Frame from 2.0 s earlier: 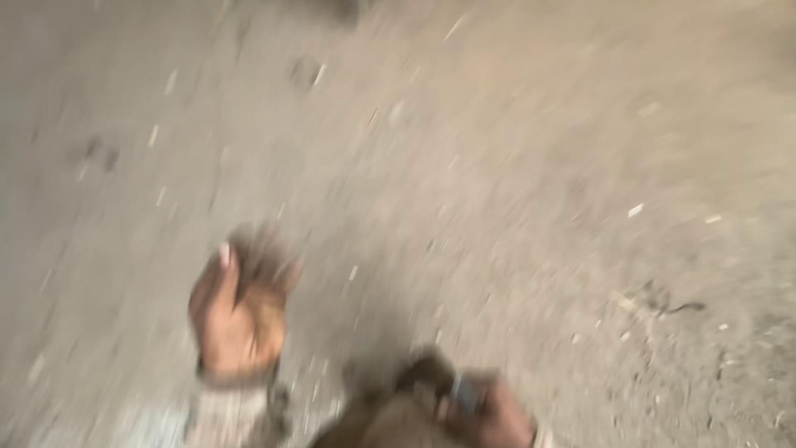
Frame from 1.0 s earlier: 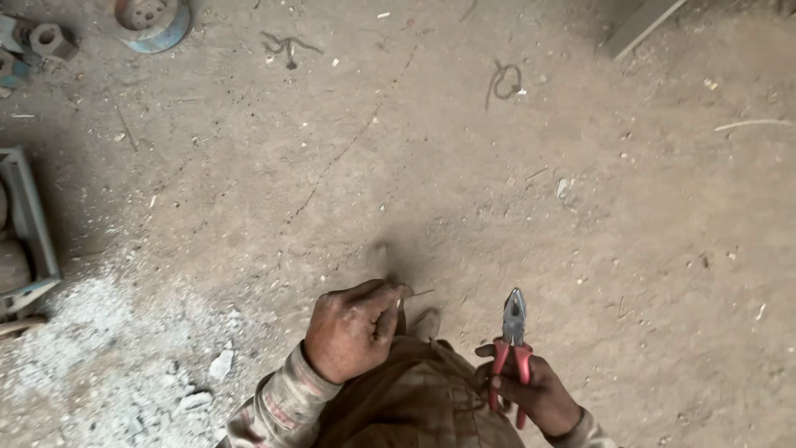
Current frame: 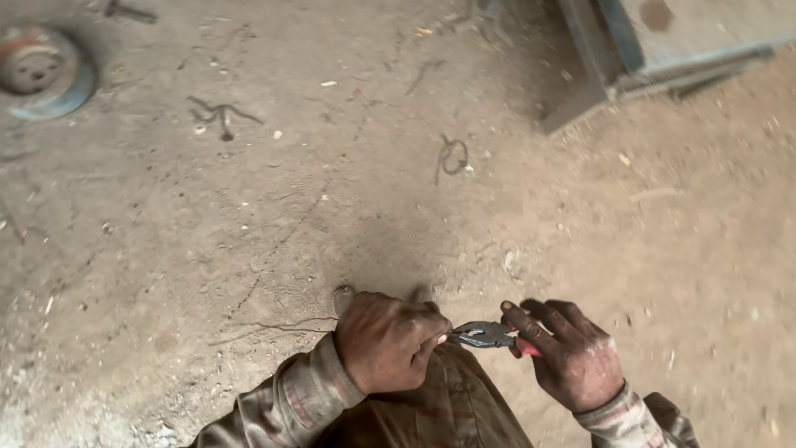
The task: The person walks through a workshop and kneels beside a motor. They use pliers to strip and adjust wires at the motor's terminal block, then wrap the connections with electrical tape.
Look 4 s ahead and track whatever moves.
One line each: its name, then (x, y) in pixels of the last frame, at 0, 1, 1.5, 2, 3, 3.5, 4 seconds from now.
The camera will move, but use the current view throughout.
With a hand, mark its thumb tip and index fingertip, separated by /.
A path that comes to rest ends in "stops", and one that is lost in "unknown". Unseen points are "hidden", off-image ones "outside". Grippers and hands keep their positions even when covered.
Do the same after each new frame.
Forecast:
red-handled pliers: (505, 340) (541, 285) (558, 260) (539, 251) (545, 269) (541, 275) (567, 317)
thin metal wire: (326, 330) (355, 244) (476, 220) (340, 315) (485, 268) (487, 273) hidden
left hand: (430, 337)/(430, 342) (481, 271)/(470, 285) (473, 222)/(474, 235) (475, 259)/(476, 265) (476, 269)/(478, 278) (469, 287)/(473, 292) (472, 287)/(479, 290)

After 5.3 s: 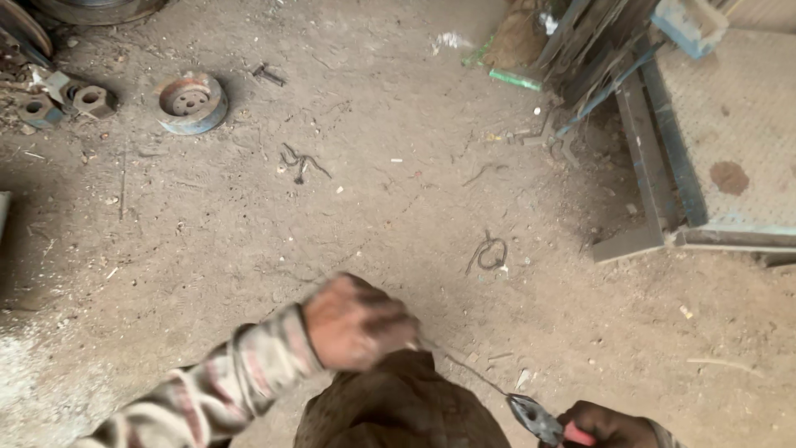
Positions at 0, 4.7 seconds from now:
thin metal wire: (429, 345) outside
left hand: (399, 326)/(408, 332) outside
right hand: outside/(554, 445) outside

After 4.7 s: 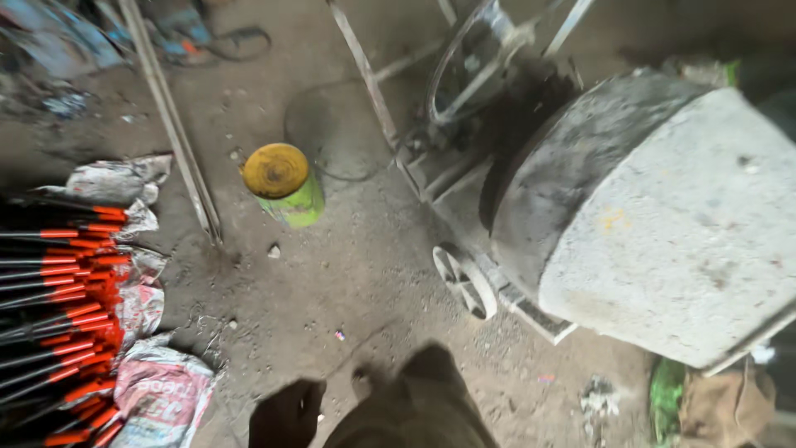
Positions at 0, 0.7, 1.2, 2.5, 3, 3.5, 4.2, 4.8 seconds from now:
red-handled pliers: hidden (439, 192) (401, 146) hidden hidden (376, 164) (380, 153) (434, 191)
thin metal wire: (354, 351) (312, 143) (370, 18) hidden hidden hidden (324, 90) hidden
left hand: (324, 386)/(321, 387) (293, 168)/(301, 167) (344, 19)/(349, 25) (391, 140)/(397, 144) (393, 158)/(395, 161) (366, 120)/(368, 126) (303, 98)/(307, 100) (385, 82)/(388, 88)
right hand: (514, 431)/(520, 431) (440, 225)/(446, 233) (392, 187)/(393, 200) (367, 182)/(375, 193) (372, 203)/(382, 206) (371, 193)/(385, 189) (381, 173)/(395, 172) (438, 205)/(437, 218)

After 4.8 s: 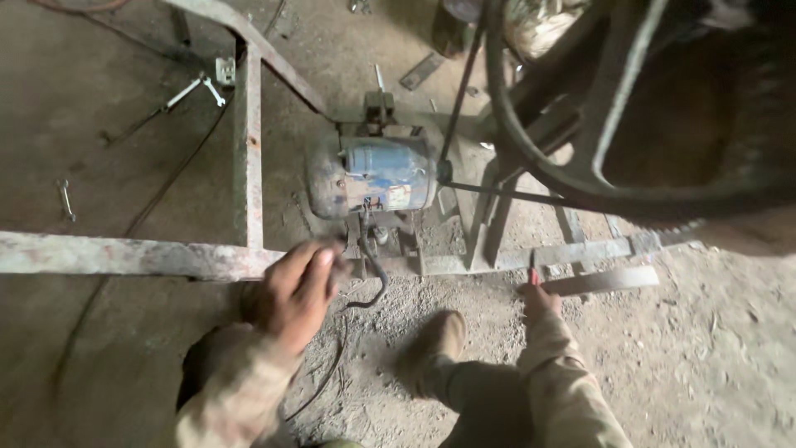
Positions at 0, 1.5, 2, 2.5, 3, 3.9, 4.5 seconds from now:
red-handled pliers: (534, 275) (501, 250) stops
thin metal wire: hidden (360, 165) (357, 182) (361, 221) (368, 234) (380, 255) (381, 252)
white cylindrical capacitor: hidden (400, 251) (392, 246) (410, 235) (398, 234) (385, 250) (384, 252)
left hand: (325, 252)/(343, 254) (355, 210)/(364, 203) (347, 212)/(353, 206) (360, 246)/(368, 248) (379, 251)/(382, 252) (375, 258)/(379, 258) (376, 255)/(381, 249)
right hand: (517, 275)/(521, 286) (406, 250)/(402, 236) (391, 247)/(395, 232) (400, 237)/(410, 229) (406, 236)/(400, 222) (397, 242)/(394, 242) (396, 241)/(386, 234)

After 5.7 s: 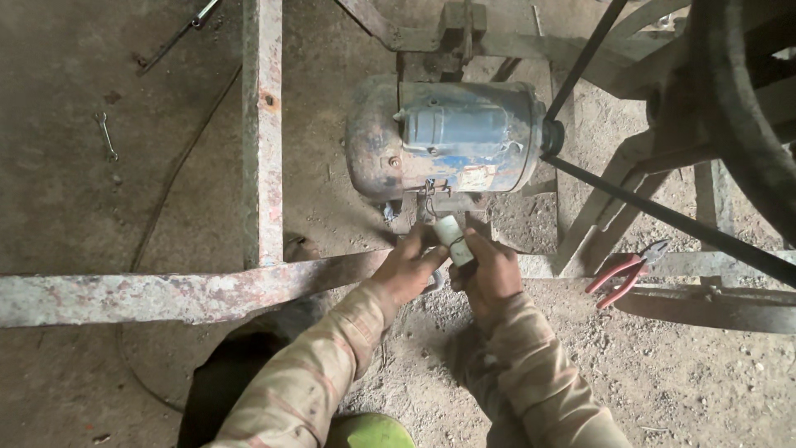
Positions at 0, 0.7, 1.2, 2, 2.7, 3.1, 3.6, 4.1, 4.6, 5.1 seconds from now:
thin metal wire: (453, 243) (463, 246) (463, 249) (460, 256) (458, 263) (456, 265) hidden hidden hidden hidden
white cylindrical capacitor: (454, 240) (464, 245) (464, 250) (460, 257) (475, 252) (471, 255) (473, 254) (463, 256) (458, 257) (463, 250)
left hand: (444, 251)/(444, 240) (456, 251)/(456, 261) (455, 254)/(455, 261) (451, 261)/(443, 276) (449, 264)/(440, 278) (449, 263)/(448, 272) (453, 263)/(460, 254) (457, 266)/(444, 258) (449, 262)/(443, 249) (447, 252)/(450, 265)
right hand: (473, 231)/(455, 232) (478, 226)/(460, 224) (480, 235)/(462, 238) (460, 242)/(459, 267) (468, 240)/(471, 264) (463, 241)/(462, 240) (469, 239)/(464, 258) (464, 236)/(450, 256) (454, 255)/(448, 247) (466, 242)/(450, 245)

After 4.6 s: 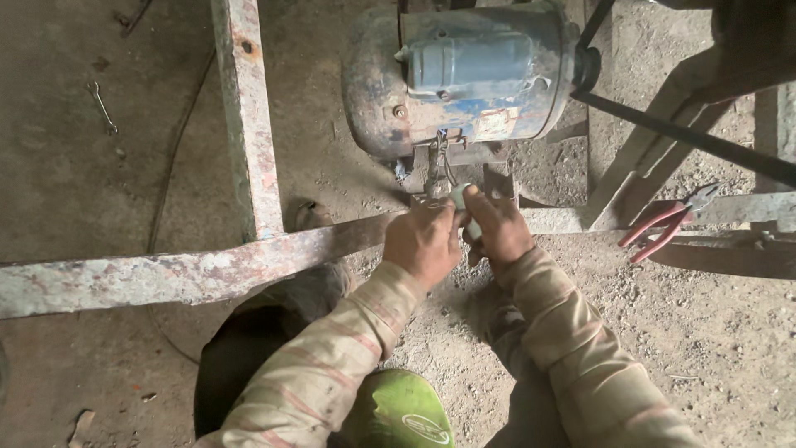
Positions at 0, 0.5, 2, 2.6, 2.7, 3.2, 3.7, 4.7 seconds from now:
red-handled pliers: (670, 219) (670, 219) (670, 219) (670, 219) (670, 219) (686, 212) (670, 210) (527, 279)
thin metal wire: hidden hidden hidden (467, 215) (484, 228) hidden hidden hidden
white cylindrical capacitor: (466, 212) (471, 203) (482, 196) (472, 184) (484, 163) (477, 160) (466, 141) (430, 140)
left hand: (456, 218)/(449, 204) (454, 207)/(458, 221) (477, 201)/(467, 221) (446, 183)/(483, 144) (464, 199)/(503, 152) (475, 183)/(479, 136) (470, 169)/(466, 135) (442, 163)/(453, 129)
right hand: (461, 210)/(455, 202) (473, 194)/(457, 199) (484, 182)/(474, 172) (480, 191)/(480, 174) (477, 191)/(476, 170) (619, 181)/(631, 179) (617, 217)/(633, 206) (534, 333)/(504, 295)

